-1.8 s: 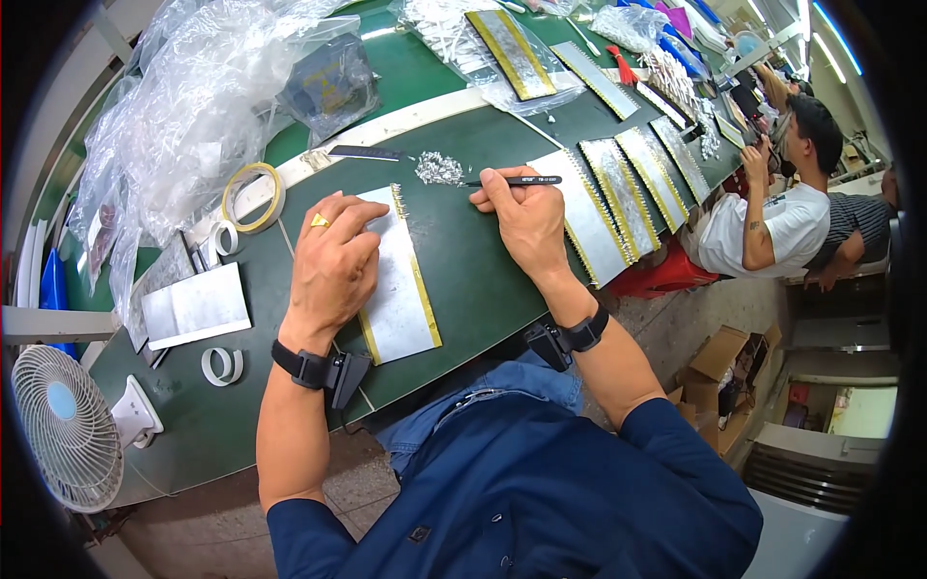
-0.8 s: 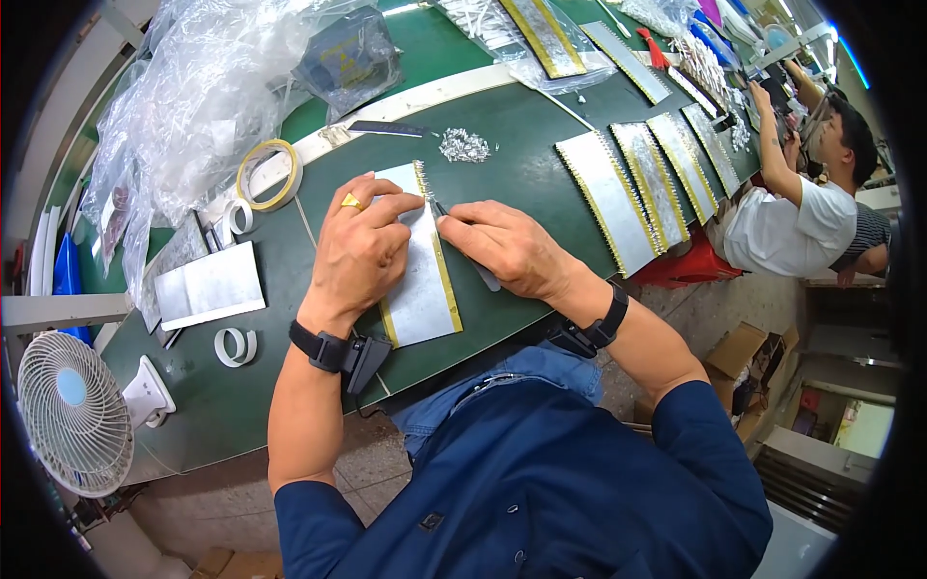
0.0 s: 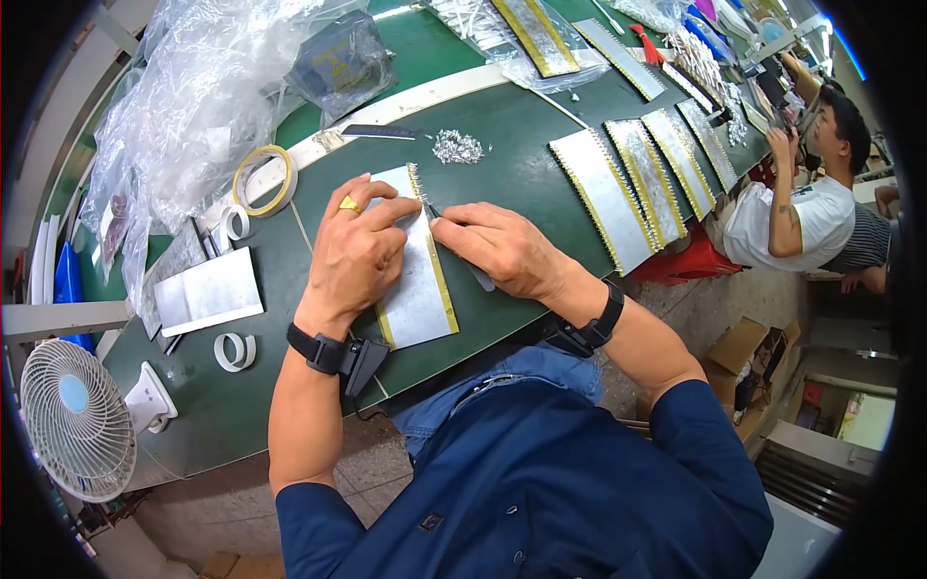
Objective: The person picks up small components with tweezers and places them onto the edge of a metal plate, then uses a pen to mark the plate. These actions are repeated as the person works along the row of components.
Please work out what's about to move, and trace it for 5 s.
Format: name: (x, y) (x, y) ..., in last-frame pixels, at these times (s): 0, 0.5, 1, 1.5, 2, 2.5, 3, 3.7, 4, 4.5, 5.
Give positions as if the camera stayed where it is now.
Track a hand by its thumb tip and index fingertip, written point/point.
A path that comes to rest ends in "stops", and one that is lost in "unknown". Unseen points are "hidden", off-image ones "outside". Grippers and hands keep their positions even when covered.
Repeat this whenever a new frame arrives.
black tweezers: (459, 245) (457, 245) (477, 233) (531, 142) (536, 141) (533, 137) (527, 173) (466, 253) (464, 250) (461, 249) (513, 201)
right hand: (456, 249)/(438, 228) (457, 250)/(435, 226) (452, 236)/(443, 216) (508, 150)/(510, 145) (507, 151)/(510, 154) (508, 142)/(514, 146) (507, 173)/(507, 166) (457, 255)/(440, 232) (458, 254)/(439, 230) (461, 255)/(438, 229) (473, 204)/(476, 188)

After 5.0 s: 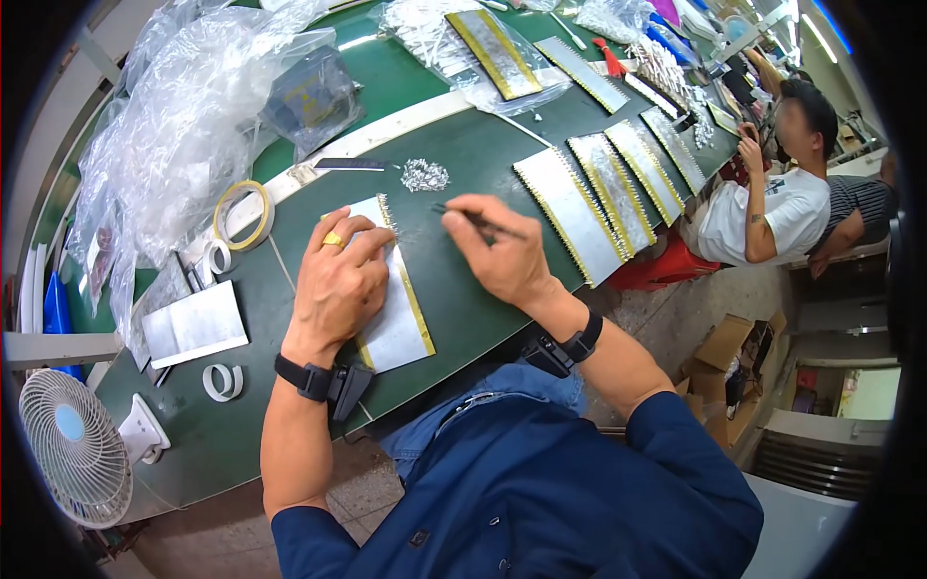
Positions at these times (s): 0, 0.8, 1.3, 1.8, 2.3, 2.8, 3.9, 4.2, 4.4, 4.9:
black tweezers: (482, 223) (503, 191) (507, 200) (515, 210) (526, 221) (522, 211) (447, 276) stops
right hand: (444, 228)/(446, 212) (474, 190)/(475, 188) (475, 199)/(474, 194) (486, 207)/(485, 203) (496, 217)/(493, 212) (494, 211)/(491, 205) (444, 279)/(418, 261) (443, 280)/(415, 258) (442, 278)/(415, 258) (440, 273)/(418, 254)

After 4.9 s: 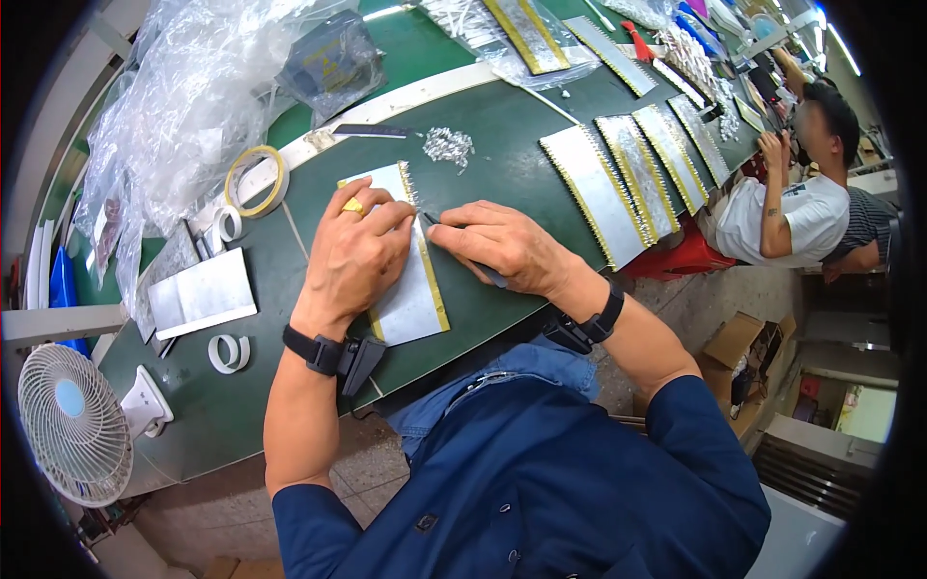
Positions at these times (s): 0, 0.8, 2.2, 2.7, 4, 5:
black tweezers: (463, 250) (519, 157) (507, 142) (474, 251) (464, 250) (461, 245)
right hand: (456, 249)/(435, 228) (494, 157)/(494, 148) (488, 154)/(485, 146) (448, 243)/(441, 231) (443, 249)/(430, 234) (441, 246)/(431, 231)

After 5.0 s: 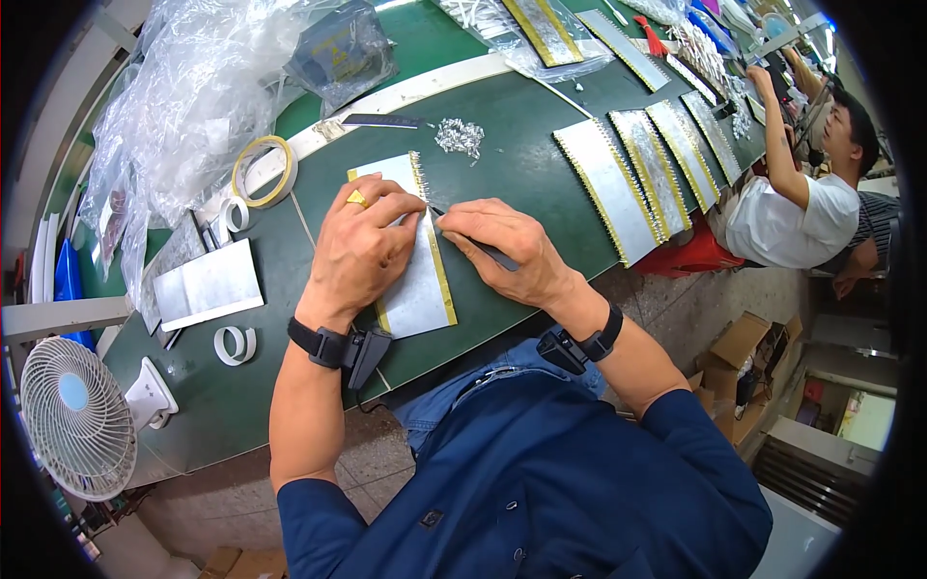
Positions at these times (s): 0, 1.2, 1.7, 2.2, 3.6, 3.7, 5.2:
black tweezers: (474, 237) (514, 160) (505, 153) (525, 159) hidden hidden (478, 243)
right hand: (453, 238)/(444, 223) (495, 167)/(490, 156) (487, 163)/(480, 154) (503, 169)/(497, 163) unknown

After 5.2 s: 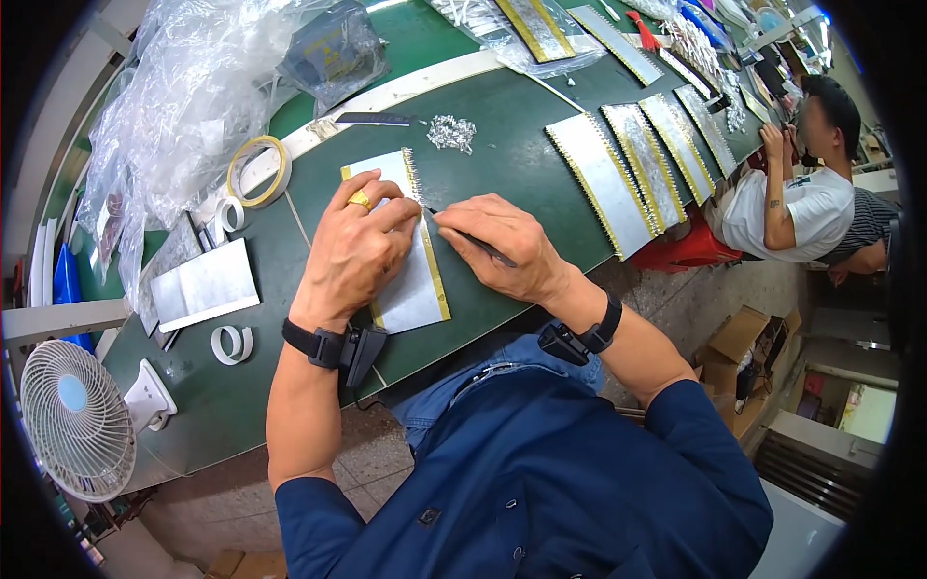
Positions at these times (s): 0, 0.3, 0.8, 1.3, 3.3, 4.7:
black tweezers: (472, 237) (470, 258) (466, 242) (539, 184) (524, 169) (524, 148)
left hand: (405, 223)/(407, 229) (406, 218)/(403, 224) (363, 186)/(350, 205) (405, 318)/(386, 286) unknown
right hand: (447, 234)/(441, 220) (445, 254)/(438, 242) (444, 250)/(437, 240) (511, 180)/(507, 169) (490, 167)/(491, 163) (489, 152)/(488, 142)

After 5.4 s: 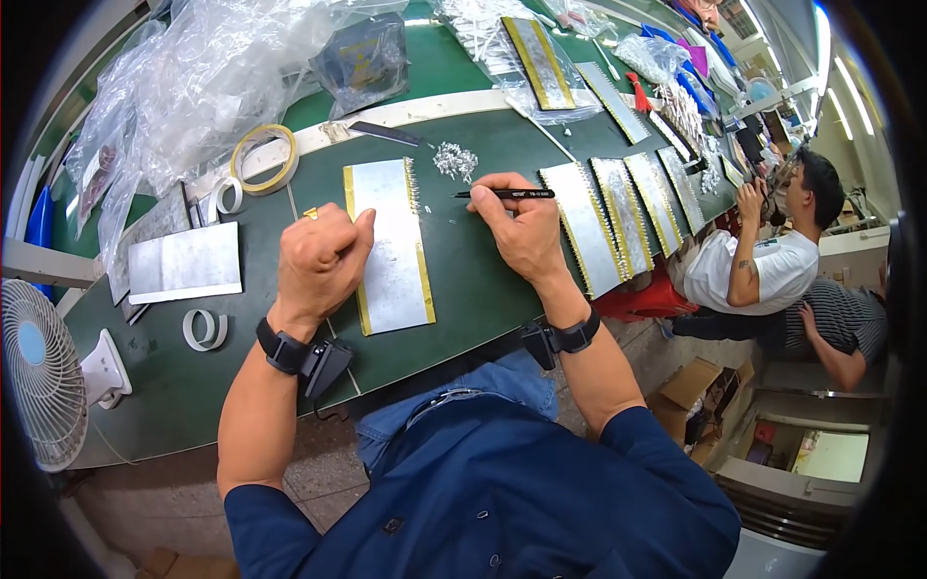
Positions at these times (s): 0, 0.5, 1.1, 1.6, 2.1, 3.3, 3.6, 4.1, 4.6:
black tweezers: (504, 194) (487, 221) (504, 231) (475, 266) (459, 261) (516, 206) (505, 211) (464, 239) (465, 244)
left hand: (373, 219)/(343, 252) (399, 248)/(373, 256) (391, 252)/(369, 249) (389, 252)/(387, 254) (385, 244)/(382, 253) stops
right hand: (475, 190)/(474, 187) (455, 219)/(455, 210) (477, 228)/(476, 219) (464, 255)/(451, 235) (456, 264)/(431, 240) (486, 196)/(488, 194) (477, 203)/(477, 195) (445, 241)/(438, 231) (442, 245)/(435, 235)

